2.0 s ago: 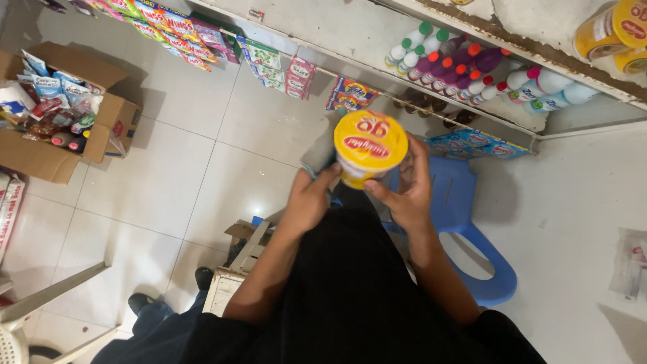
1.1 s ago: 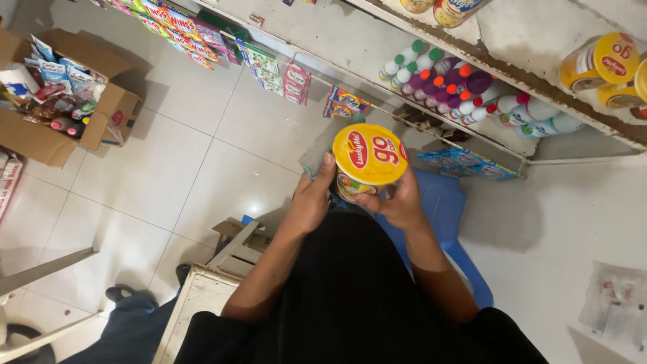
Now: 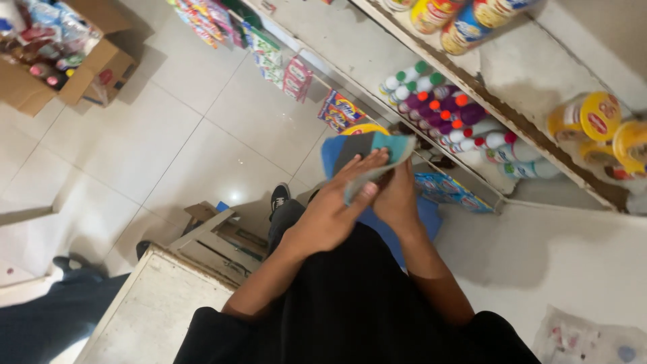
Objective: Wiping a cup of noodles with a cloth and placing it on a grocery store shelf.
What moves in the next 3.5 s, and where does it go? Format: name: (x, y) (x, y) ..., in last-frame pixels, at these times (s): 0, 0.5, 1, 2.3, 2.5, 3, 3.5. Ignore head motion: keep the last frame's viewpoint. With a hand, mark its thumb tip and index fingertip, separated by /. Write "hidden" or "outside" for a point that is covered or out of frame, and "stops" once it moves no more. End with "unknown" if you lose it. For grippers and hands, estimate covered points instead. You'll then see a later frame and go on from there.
yellow Lucky Me noodle cup: (364, 131) (424, 169) (421, 165) (507, 82) stops
blue, teal and grey cloth: (366, 157) (378, 153) (389, 149) (340, 126) (341, 128) (345, 138) (348, 142)
left hand: (376, 188)/(389, 155) (376, 139)/(369, 138) (396, 149)/(396, 163) (337, 100)/(340, 103) (342, 103)/(341, 106) (346, 115)/(342, 124) (352, 123)/(345, 140)
right hand: (362, 179)/(384, 145) (426, 181)/(441, 161) (397, 176)/(440, 172) (495, 88)/(543, 90) (491, 96)/(540, 96) (489, 82)/(536, 98) (480, 82)/(530, 94)

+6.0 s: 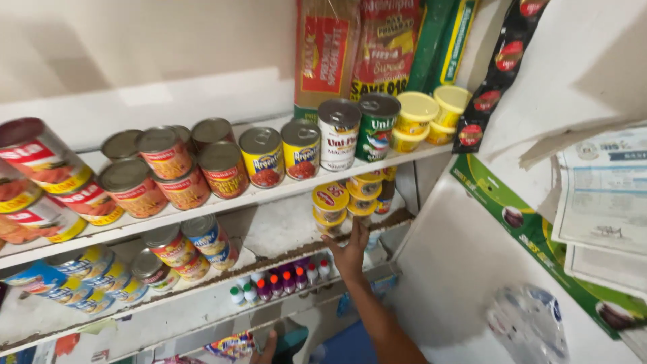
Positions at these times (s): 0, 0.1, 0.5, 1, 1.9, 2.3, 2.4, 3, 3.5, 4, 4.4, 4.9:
blue, teal and grey cloth: hidden (283, 338) (306, 319) outside outside outside outside outside outside outside (429, 362) (423, 288)
yellow Lucky Me noodle cup: hidden hidden hidden outside outside outside outside outside outside outside outside (443, 301)
right hand: (322, 238)/(354, 217) (330, 251)/(359, 234) (339, 325)/(362, 318) outside outside outside outside outside outside outside outside (437, 319)/(468, 286)

